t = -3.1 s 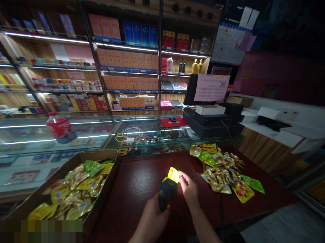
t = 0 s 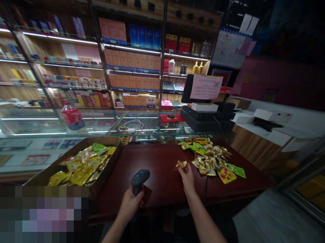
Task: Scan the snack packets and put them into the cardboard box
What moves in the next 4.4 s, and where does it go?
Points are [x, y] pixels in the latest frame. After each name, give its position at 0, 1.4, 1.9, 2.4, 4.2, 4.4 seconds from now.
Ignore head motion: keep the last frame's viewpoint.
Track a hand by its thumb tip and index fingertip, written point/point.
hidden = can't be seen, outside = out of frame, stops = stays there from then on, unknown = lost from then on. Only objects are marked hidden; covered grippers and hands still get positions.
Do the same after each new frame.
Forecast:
gold foil snack packet: [181, 165] [165, 166] [136, 156] hidden hidden hidden
green snack packet: [199, 148] [199, 148] [199, 148] [199, 148] [165, 165] [166, 165]
right hand: [179, 165]/[182, 163] [163, 171]/[165, 168] [138, 157]/[139, 158] [177, 145]/[180, 141] [169, 168]/[169, 170] [169, 168]/[169, 170]

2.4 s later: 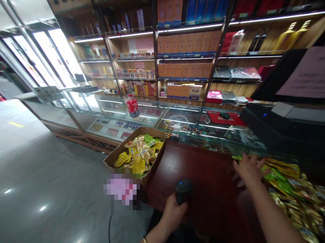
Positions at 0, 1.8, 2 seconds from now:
green snack packet: [279, 181] [217, 183] [218, 184]
right hand: [233, 158]/[238, 153] [221, 188]/[219, 188] [221, 188]/[218, 188]

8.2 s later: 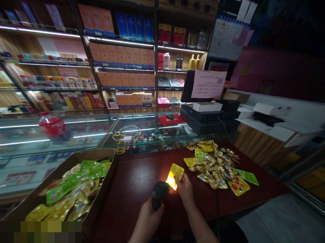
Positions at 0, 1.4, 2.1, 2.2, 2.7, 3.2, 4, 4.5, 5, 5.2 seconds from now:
black barcode scanner: [159, 194] [142, 189] [145, 187] [145, 187] [148, 189] [147, 190] [157, 197] [163, 202] stops
yellow snack packet: [175, 176] [165, 192] [164, 189] [165, 189] [165, 189] [167, 193] [182, 172] [178, 174] stops
left hand: [165, 206]/[161, 205] [160, 199]/[154, 195] stops
right hand: [175, 177]/[177, 175] [164, 212]/[162, 193] [161, 204]/[162, 189] [161, 202]/[162, 188] [165, 203]/[169, 178] [166, 207]/[163, 194] [182, 184]/[175, 175] [178, 187]/[172, 178] stops

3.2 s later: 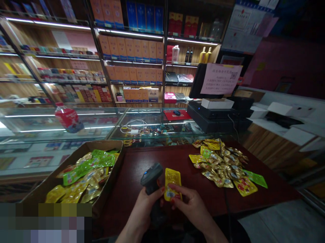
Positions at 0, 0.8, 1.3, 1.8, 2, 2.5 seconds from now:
black barcode scanner: [153, 180] [162, 187] [168, 192] [168, 192] [167, 191] [164, 196]
yellow snack packet: [173, 184] [188, 166] [184, 168] [184, 168] [184, 168] [182, 170]
right hand: [171, 197]/[168, 186] [186, 178]/[181, 169] [183, 180]/[177, 172] [184, 180]/[177, 172] [183, 179]/[177, 172] [181, 179]/[178, 170]

